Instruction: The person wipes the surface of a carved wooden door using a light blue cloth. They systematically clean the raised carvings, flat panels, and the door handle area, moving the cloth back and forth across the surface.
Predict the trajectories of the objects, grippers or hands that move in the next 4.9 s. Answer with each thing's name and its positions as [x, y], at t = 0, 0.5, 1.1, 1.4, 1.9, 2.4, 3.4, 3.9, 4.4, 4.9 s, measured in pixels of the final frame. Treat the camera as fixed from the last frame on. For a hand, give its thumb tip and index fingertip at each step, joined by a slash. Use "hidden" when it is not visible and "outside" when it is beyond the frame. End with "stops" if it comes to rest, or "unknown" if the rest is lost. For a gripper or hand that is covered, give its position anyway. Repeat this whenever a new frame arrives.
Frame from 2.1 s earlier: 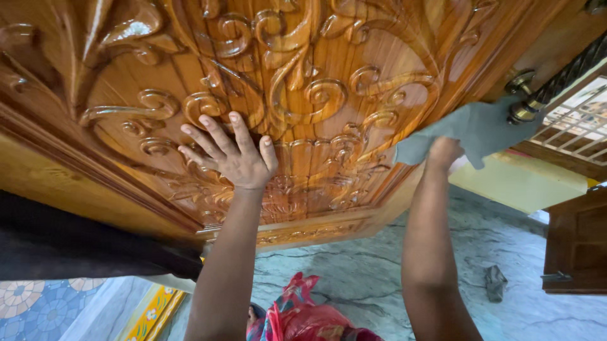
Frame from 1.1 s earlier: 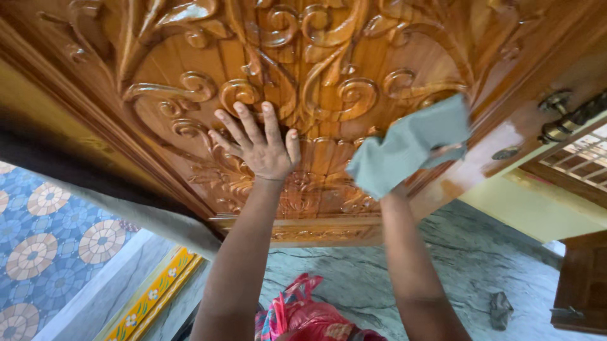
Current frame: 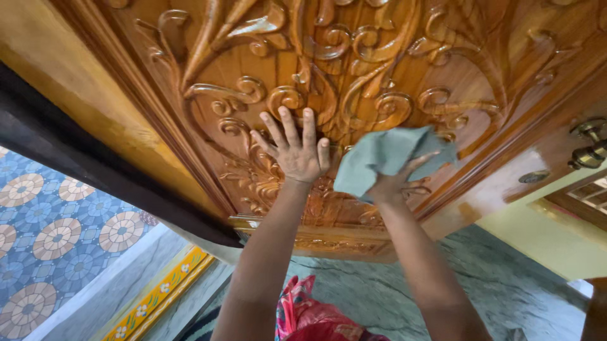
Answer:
light blue cloth: [391, 159] [355, 94] [242, 153] [255, 183] [257, 212] [251, 158] [341, 176] [248, 145] [317, 161] [420, 155]
left hand: [322, 136]/[307, 107] [289, 148]/[291, 122] [168, 151]/[146, 121] [188, 159]/[171, 123] [183, 148]/[184, 120] [186, 147]/[189, 120] [188, 140]/[187, 120] [188, 140]/[187, 118] [187, 133]/[181, 115] [254, 140]/[215, 124]
right hand: [369, 148]/[390, 132] [321, 92]/[310, 66] [196, 160]/[200, 140] [213, 188]/[211, 172] [249, 226]/[252, 222] [225, 156]/[229, 140] [325, 153]/[356, 158] [223, 144]/[233, 123] [309, 143]/[329, 132] [424, 126]/[456, 121]

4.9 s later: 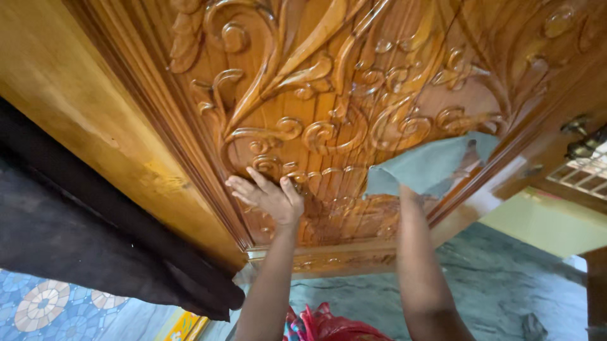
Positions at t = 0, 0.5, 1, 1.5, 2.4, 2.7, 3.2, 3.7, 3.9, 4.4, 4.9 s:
light blue cloth: [432, 166] [430, 163] [280, 173] [332, 144] [448, 89] [387, 85] [341, 126] [199, 165] [205, 170] [221, 188] [255, 237]
left hand: [283, 176]/[246, 167] [295, 178]/[258, 169] [284, 180]/[253, 175] [289, 184]/[253, 174] [289, 182]/[254, 172] [292, 182]/[254, 174] [279, 190]/[244, 173] [167, 164]/[166, 164] [159, 150]/[156, 141] [181, 180]/[166, 167] [197, 188]/[186, 165]
right hand: [430, 140]/[457, 132] [415, 141]/[444, 131] [239, 192]/[238, 153] [303, 144]/[314, 113] [448, 54]/[487, 31] [353, 72]/[383, 26] [323, 115]/[314, 109] [213, 143]/[195, 128] [204, 137]/[179, 120] [198, 194]/[195, 176] [237, 244]/[235, 234]

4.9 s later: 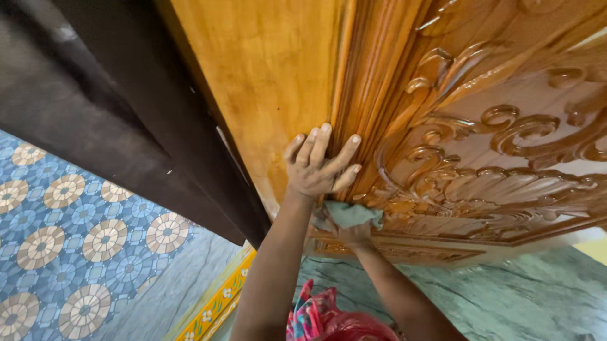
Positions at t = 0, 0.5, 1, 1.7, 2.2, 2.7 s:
light blue cloth: [349, 216] [353, 231] [384, 205] [446, 231] [404, 232] [524, 206]
left hand: [359, 166]/[356, 138] [358, 163]/[355, 136] [356, 162]/[352, 136] [355, 159]/[349, 135] [353, 160]/[345, 134] [382, 151]/[369, 131]
right hand: [329, 219]/[328, 209] [342, 240]/[344, 228] [358, 206]/[382, 193] [436, 190]/[443, 196] [401, 190]/[395, 192] [504, 183]/[505, 188]

